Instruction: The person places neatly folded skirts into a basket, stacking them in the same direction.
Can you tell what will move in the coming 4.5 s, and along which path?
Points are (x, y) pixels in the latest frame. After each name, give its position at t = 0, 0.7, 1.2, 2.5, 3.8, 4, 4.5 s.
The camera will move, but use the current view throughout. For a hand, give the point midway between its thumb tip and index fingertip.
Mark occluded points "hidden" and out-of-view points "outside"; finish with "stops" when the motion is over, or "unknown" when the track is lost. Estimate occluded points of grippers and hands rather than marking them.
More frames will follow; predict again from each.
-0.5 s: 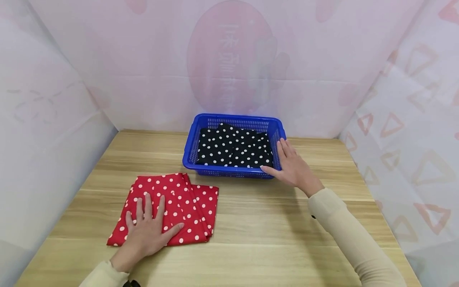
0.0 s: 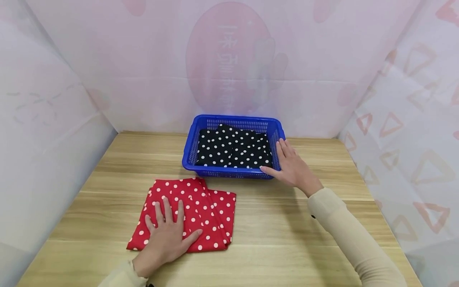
red polka-dot folded skirt: (185, 215) (209, 216) (214, 216) (213, 216) (219, 225) (218, 227) (222, 202)
left hand: (185, 218) (209, 218) (207, 217) (168, 203) (175, 214) (172, 214) (171, 191)

